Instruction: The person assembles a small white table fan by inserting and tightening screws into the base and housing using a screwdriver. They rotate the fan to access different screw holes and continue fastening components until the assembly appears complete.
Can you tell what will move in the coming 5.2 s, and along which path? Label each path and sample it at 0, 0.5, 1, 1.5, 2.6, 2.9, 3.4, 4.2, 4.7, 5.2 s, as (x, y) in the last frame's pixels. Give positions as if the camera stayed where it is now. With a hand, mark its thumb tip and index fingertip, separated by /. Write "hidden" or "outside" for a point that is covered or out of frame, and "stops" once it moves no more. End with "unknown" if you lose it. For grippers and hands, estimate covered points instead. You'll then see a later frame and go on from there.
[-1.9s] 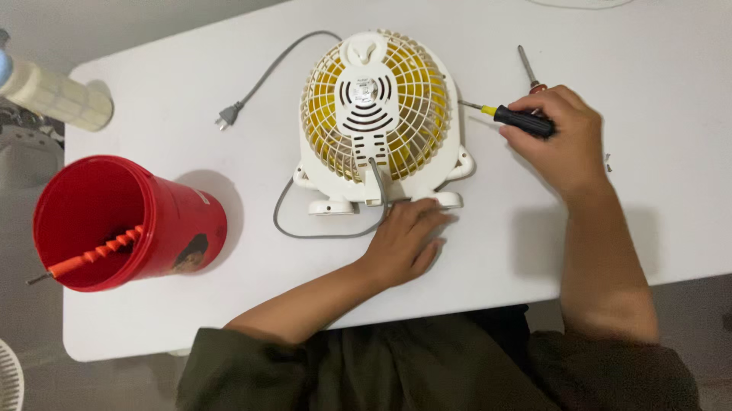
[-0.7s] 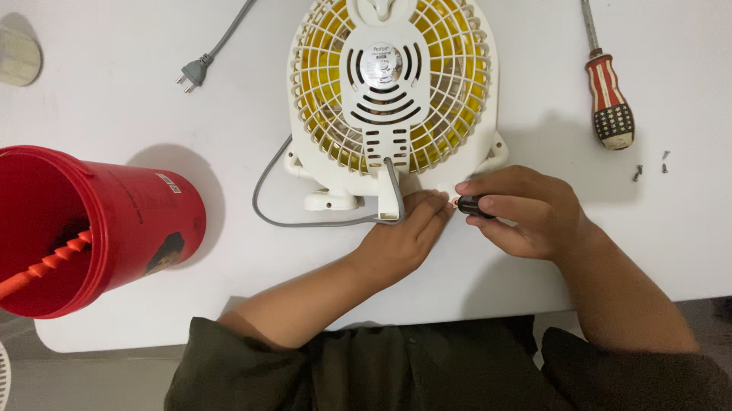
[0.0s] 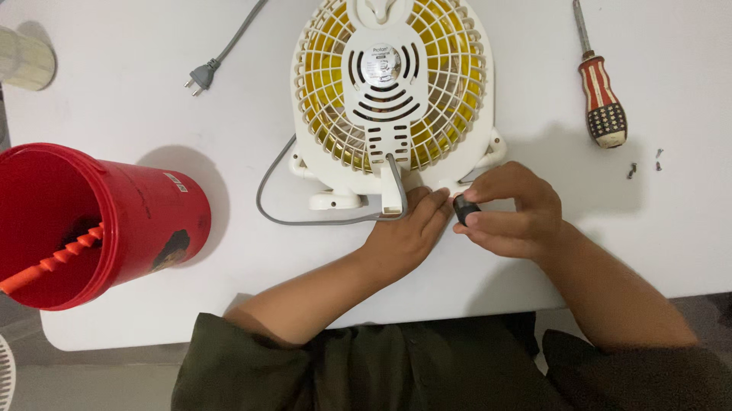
black and yellow screwdriver: (463, 207) (475, 215) (476, 217) (481, 219) (480, 216) (482, 213) (484, 211) (488, 204) stops
left hand: (433, 225)/(446, 197) (439, 227)/(453, 204) (443, 233)/(457, 208) (442, 238)/(458, 209) (447, 233)/(464, 206) (448, 234)/(463, 207) (445, 240)/(464, 207) (441, 249)/(467, 203) stops
right hand: (449, 224)/(468, 217) (453, 225)/(487, 214) (462, 228)/(491, 219) (481, 229)/(491, 225) (492, 220)/(491, 219) (489, 223)/(496, 216) (493, 213)/(503, 209) (493, 208)/(510, 205) (489, 204)/(499, 205) (480, 213)/(495, 207)

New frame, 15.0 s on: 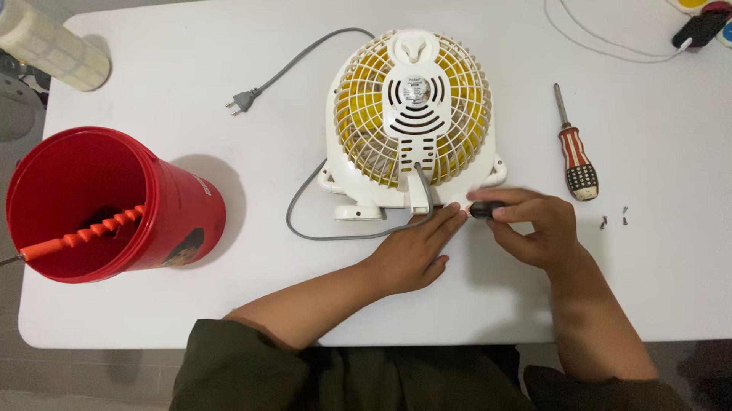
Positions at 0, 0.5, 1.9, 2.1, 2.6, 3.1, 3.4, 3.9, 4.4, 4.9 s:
right hand: (486, 220)/(496, 212) (489, 220)/(503, 209) (492, 221)/(505, 208) (484, 223)/(497, 206) (483, 221)/(503, 204) (481, 220)/(503, 204) (487, 221)/(504, 206) (483, 220)/(501, 208) (485, 217)/(500, 207) (471, 211)/(507, 206)

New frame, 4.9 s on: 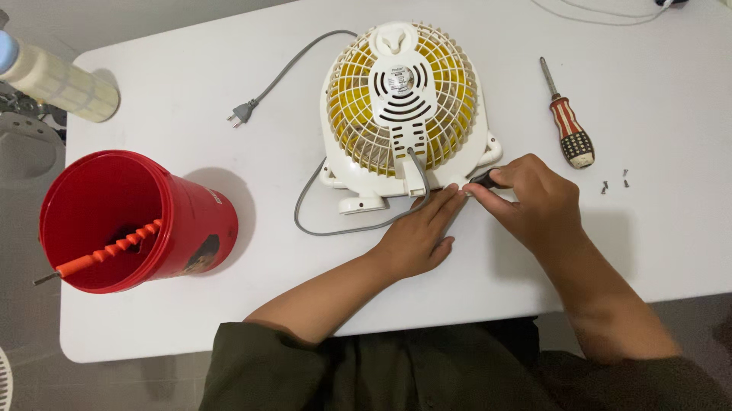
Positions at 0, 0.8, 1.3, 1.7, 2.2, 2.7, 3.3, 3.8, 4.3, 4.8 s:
right hand: (469, 188)/(502, 178) (480, 201)/(473, 185) (463, 173)/(504, 187) (499, 205)/(476, 187) (461, 192)/(498, 182) (473, 210)/(449, 165) (445, 199)/(482, 188) (487, 210)/(461, 190) (477, 195)/(498, 171) (488, 204)/(478, 199)

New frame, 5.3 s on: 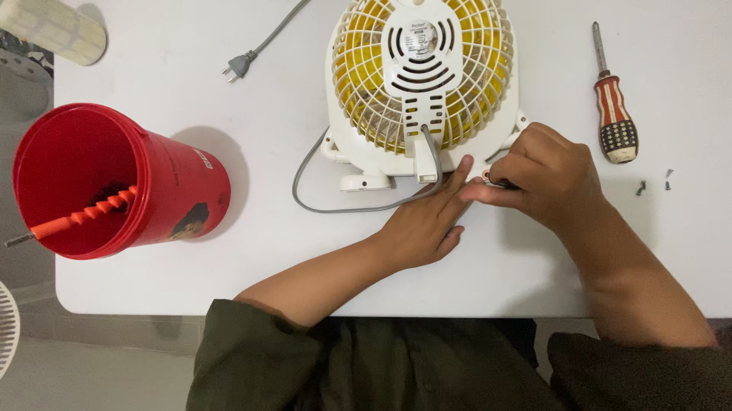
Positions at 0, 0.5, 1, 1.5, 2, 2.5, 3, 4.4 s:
black and yellow screwdriver: (502, 180) (512, 187) (514, 170) (507, 174) (507, 176) (512, 174) stops
left hand: (457, 231)/(481, 177) (456, 230)/(484, 184) (457, 228)/(476, 186) (503, 203)/(492, 139) (501, 189)/(492, 155) (499, 183)/(501, 153) (495, 188)/(495, 152) (489, 182)/(483, 159)
right hand: (463, 201)/(502, 177) (511, 201)/(498, 173) (488, 155)/(520, 153) (524, 184)/(506, 163) (493, 189)/(510, 168) (504, 198)/(492, 181) (491, 173)/(526, 156) (474, 170)/(517, 165)

